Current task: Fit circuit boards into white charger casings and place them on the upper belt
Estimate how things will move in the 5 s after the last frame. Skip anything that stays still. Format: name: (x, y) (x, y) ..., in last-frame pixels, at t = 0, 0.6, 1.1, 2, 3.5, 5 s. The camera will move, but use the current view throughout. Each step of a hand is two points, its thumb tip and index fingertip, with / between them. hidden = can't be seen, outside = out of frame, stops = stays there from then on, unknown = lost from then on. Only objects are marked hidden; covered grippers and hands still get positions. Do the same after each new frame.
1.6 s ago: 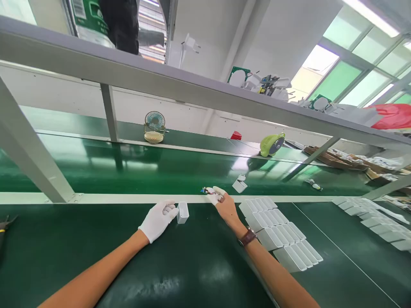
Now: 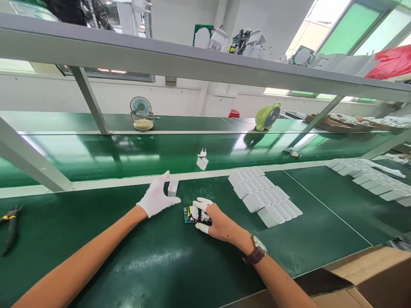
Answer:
white charger casing: (173, 188) (164, 201) (159, 207) (160, 212) (162, 210) (161, 205)
circuit board with white plug: (193, 215) (180, 184) (169, 203) (165, 206) (168, 209) hidden
left hand: (178, 199)/(169, 172) (168, 211)/(167, 192) (165, 215)/(162, 193) (162, 215)/(165, 195) (164, 215)/(167, 195) (161, 202)/(162, 192)
right hand: (200, 224)/(192, 203) (184, 190)/(183, 172) (175, 210)/(171, 192) (174, 211)/(166, 195) (170, 213)/(164, 194) (171, 211)/(161, 203)

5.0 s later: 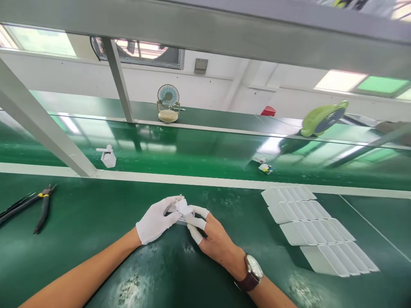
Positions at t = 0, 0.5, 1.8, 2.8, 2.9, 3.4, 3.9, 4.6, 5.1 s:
circuit board with white plug: (265, 169) (265, 169) (265, 169) (265, 169) (265, 169) (265, 169) (247, 198) (224, 208) (224, 208)
black tweezers: (16, 205) (16, 205) (16, 205) (16, 205) (16, 205) (16, 205) (16, 205) (16, 205) (8, 206)
left hand: (182, 210)/(183, 197) (170, 198)/(174, 187) (186, 221)/(182, 197) (183, 214)/(181, 209) (178, 218)/(182, 208) (189, 175)/(189, 159) (217, 194)/(223, 176) (79, 191)/(80, 180) (3, 203)/outside
right hand: (193, 223)/(183, 213) (194, 216)/(185, 208) (191, 206)/(179, 207) (191, 218)/(184, 210) (192, 218)/(187, 207) (186, 228)/(185, 208) (183, 227)/(182, 205) (194, 220)/(192, 199) (198, 216)/(195, 194)

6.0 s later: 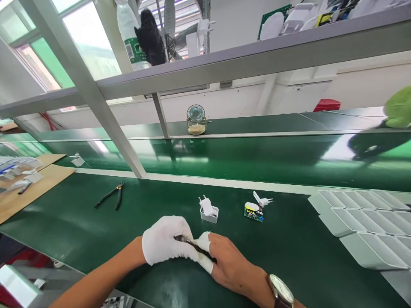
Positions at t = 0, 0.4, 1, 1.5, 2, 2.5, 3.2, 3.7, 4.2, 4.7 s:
white charger casing: (209, 213) (210, 212) (186, 200) (183, 205) (190, 213) (192, 217) (193, 222) (195, 220) (188, 209) (194, 206)
black tweezers: (195, 246) (248, 201) (235, 209) (218, 214) (214, 232) (212, 233) (210, 234) (210, 227) (217, 222) (230, 215)
left hand: (195, 252)/(189, 244) (208, 221)/(204, 198) (186, 186)/(187, 191) (184, 191)/(186, 194) (191, 195)/(195, 201) (195, 199)/(200, 205) (198, 209)/(199, 208) (199, 210)/(199, 208) (185, 191)/(195, 198) (207, 208)/(199, 194)
right hand: (198, 249)/(199, 258) (240, 195)/(234, 197) (222, 210)/(220, 204) (213, 217)/(210, 208) (206, 231)/(197, 224) (207, 233)/(199, 225) (205, 235)/(196, 230) (204, 233)/(197, 229) (212, 223)/(208, 217) (220, 217)/(216, 207)

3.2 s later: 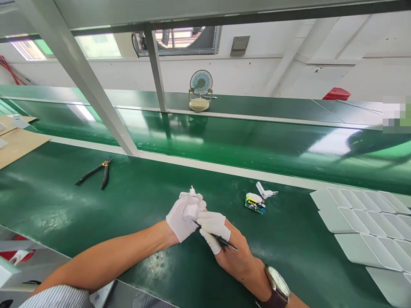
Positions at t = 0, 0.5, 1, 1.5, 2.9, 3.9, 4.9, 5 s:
white charger casing: (191, 210) (193, 209) (186, 196) (192, 192) (198, 197) (198, 197) (207, 200) (206, 203)
black tweezers: (219, 238) (220, 231) (229, 224) (242, 220) (86, 173) (94, 169) (89, 172) (89, 172)
left hand: (199, 199)/(199, 196) (200, 199)/(200, 196) (184, 177)/(196, 185) (209, 198)/(199, 180) (85, 156)/(86, 157) (95, 163)/(93, 163) (196, 202)/(210, 185) (192, 200)/(206, 183)
right hand: (207, 229)/(199, 227) (205, 226)/(198, 224) (216, 217)/(212, 212) (226, 211)/(223, 201) (206, 229)/(203, 213) unknown

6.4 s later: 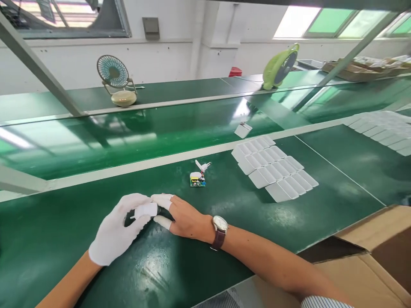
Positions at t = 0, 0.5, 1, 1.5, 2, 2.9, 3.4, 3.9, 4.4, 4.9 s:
white charger casing: (146, 211) (140, 212) (103, 242) (53, 265) (68, 170) hidden hidden hidden hidden hidden
circuit board with white plug: (197, 179) (197, 179) (197, 179) (197, 179) (197, 179) (197, 179) (197, 179) (195, 178) (191, 177) (176, 182)
white charger casing: hidden hidden hidden hidden hidden hidden (259, 184) (200, 188) (143, 191) (144, 193)
left hand: (145, 210)/(145, 198) (139, 200)/(137, 188) (155, 215)/(146, 194) (153, 209)/(144, 189) (109, 167)/(105, 166) (219, 186)/(224, 181) (260, 199)/(258, 196) unknown
right hand: (156, 217)/(149, 200) (160, 215)/(143, 211) (157, 200)/(151, 196) (157, 203)/(152, 193) (161, 213)/(148, 204) (155, 226)/(156, 216) unknown

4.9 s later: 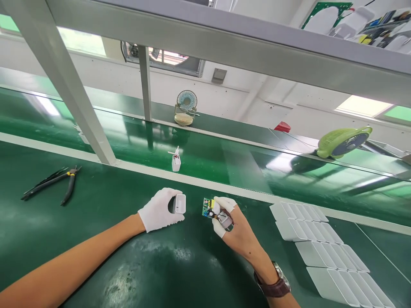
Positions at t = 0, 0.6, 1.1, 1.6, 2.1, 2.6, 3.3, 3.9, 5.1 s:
circuit board with white plug: (211, 209) (199, 217) (194, 220) (196, 219) (196, 219) (193, 223) (191, 218) (192, 219) (192, 222)
white charger casing: (179, 204) (181, 216) (180, 218) (180, 216) (176, 212) (177, 202) (179, 217) (180, 219) (186, 219)
left hand: (179, 214)/(180, 193) (182, 221)/(188, 201) (182, 222)/(190, 204) (181, 222)/(187, 201) (184, 234)/(188, 199) (184, 234)/(189, 208) (182, 222)/(189, 200) (182, 221)/(190, 204) (186, 225)/(196, 209)
right hand: (217, 217)/(213, 197) (206, 228)/(205, 211) (200, 231)/(196, 214) (202, 230)/(200, 212) (203, 230)/(205, 207) (201, 235)/(202, 216) (199, 230)/(198, 209) (198, 229)/(197, 208) (196, 234)/(200, 209)

